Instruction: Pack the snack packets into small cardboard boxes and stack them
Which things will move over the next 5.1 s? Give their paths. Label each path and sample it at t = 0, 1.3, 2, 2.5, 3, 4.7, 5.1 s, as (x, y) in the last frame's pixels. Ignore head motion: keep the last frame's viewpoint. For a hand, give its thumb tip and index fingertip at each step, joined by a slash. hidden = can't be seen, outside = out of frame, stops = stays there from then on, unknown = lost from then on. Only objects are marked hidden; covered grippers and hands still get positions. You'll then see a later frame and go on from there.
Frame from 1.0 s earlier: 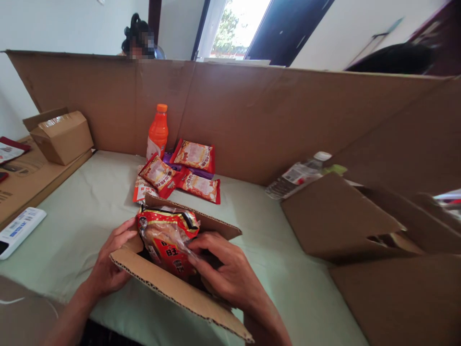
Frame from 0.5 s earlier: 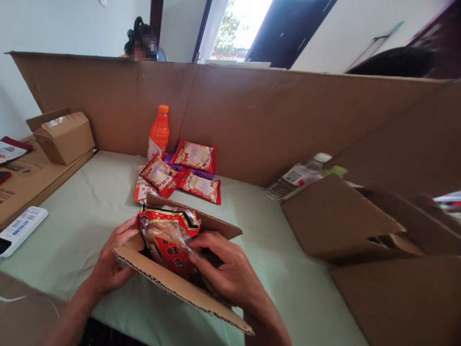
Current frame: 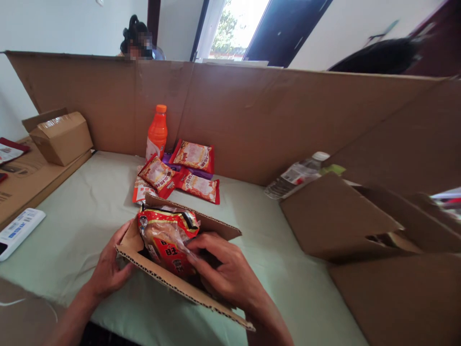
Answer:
small open cardboard box: (180, 263) (185, 248) (166, 250) (176, 256) (184, 261) (185, 262) (188, 261)
red and clear snack bag: (169, 240) (168, 239) (161, 234) (172, 237) (152, 244) (157, 249) (160, 248)
left hand: (138, 260)/(131, 224) (143, 274)/(136, 217) (135, 257)/(136, 207) (140, 263)/(141, 207) (140, 269)/(140, 209) (142, 272)/(143, 213) (142, 273)/(142, 213)
right hand: (191, 253)/(186, 254) (186, 248)/(177, 255) (188, 252)/(182, 258) (191, 254)/(182, 233) (164, 252)/(146, 245) (174, 263)/(164, 264) (194, 264)/(181, 263)

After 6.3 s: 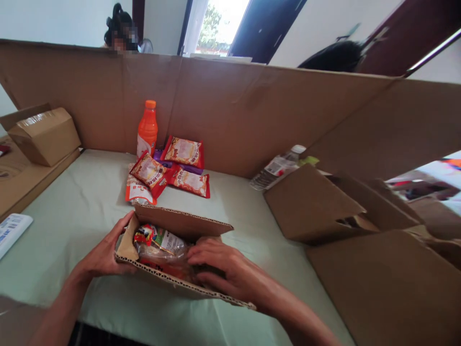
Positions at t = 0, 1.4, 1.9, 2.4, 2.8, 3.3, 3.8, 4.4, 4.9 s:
small open cardboard box: (176, 258) (181, 259) (180, 259) (179, 259) (179, 260) (179, 260) (179, 259) (177, 259) (161, 251)
red and clear snack bag: (164, 252) (155, 251) (154, 250) (154, 250) (153, 249) (153, 250) (153, 251) (129, 236) (129, 236)
left hand: (138, 273)/(134, 209) (135, 279)/(132, 214) (135, 279)/(133, 214) (136, 278)/(133, 214) (136, 281)/(132, 215) (135, 282)/(132, 215) (133, 283)/(132, 217) (133, 282)/(128, 219) (120, 276)/(113, 218)
right hand: (197, 272)/(188, 270) (164, 257)/(150, 260) (165, 258)/(151, 261) (166, 258)/(151, 261) (165, 257)/(154, 259) (164, 258)/(154, 260) (167, 255)/(158, 254) (208, 238)/(197, 240) (213, 243)/(205, 240)

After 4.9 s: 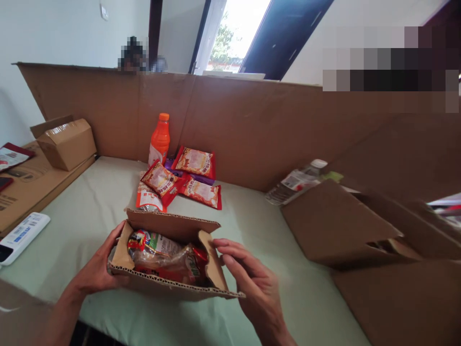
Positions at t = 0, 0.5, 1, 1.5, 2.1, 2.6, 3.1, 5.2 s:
small open cardboard box: hidden (165, 258) (139, 264) (110, 250) (108, 237) hidden (70, 241) (11, 173)
left hand: (131, 279)/(125, 221) (129, 285)/(127, 225) (122, 285)/(115, 226) (108, 276)/(101, 225) (107, 277)/(100, 226) (106, 285)/(100, 227) (89, 275)/(78, 227) (34, 204)/(18, 201)
right hand: (226, 254)/(218, 250) (213, 263)/(202, 250) (200, 257)/(190, 246) (182, 247)/(173, 234) (181, 251)/(172, 241) unknown

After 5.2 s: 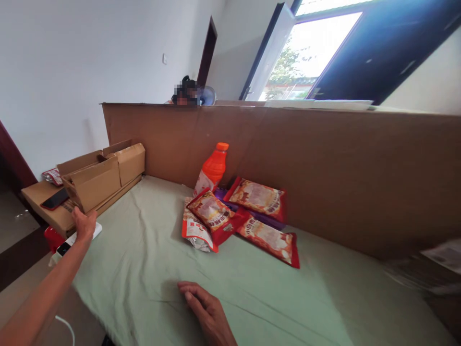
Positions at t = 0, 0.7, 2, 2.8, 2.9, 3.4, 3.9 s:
small open cardboard box: (92, 181) (165, 181) stops
left hand: (94, 207)/(84, 202) (161, 251)/(154, 229) (194, 265)/(205, 263) (197, 269)/(206, 260) stops
right hand: (186, 291)/(178, 294) (183, 288)/(174, 289) (190, 294)/(179, 301) (186, 319)/(169, 311) (187, 317)/(169, 309) (198, 320)/(188, 315) outside/(374, 332)

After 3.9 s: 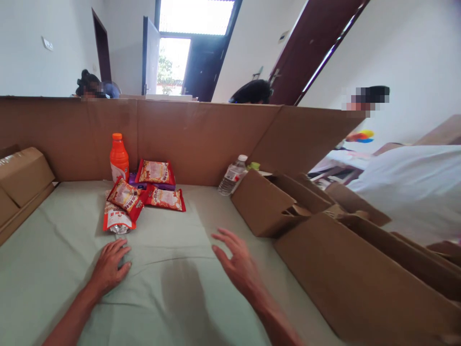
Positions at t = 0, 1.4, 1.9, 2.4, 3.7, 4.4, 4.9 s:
small open cardboard box: (357, 276) (357, 276) (273, 269) (180, 261) (155, 260) (138, 259) (148, 262)
left hand: (126, 262)/(131, 250) (128, 265)/(133, 252) (129, 269)/(134, 255) (125, 270)/(126, 242) (132, 303)/(126, 238) unknown
right hand: (215, 245)/(210, 237) (287, 237)/(286, 229) unknown

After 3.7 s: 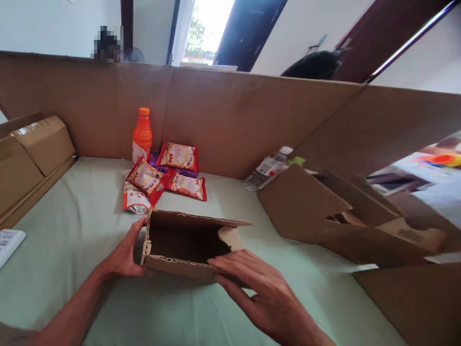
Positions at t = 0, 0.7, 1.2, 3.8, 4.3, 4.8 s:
small open cardboard box: (191, 245) (183, 244) (183, 246) hidden (171, 254) (175, 265)
red-edged snack packet: (146, 179) (146, 179) (146, 179) (143, 180) (219, 131) (171, 248)
right hand: (219, 270)/(208, 268) (211, 259)/(201, 253) (208, 256)/(201, 243) (156, 180)/(157, 184) (237, 164)/(242, 154) (204, 249)/(196, 257)

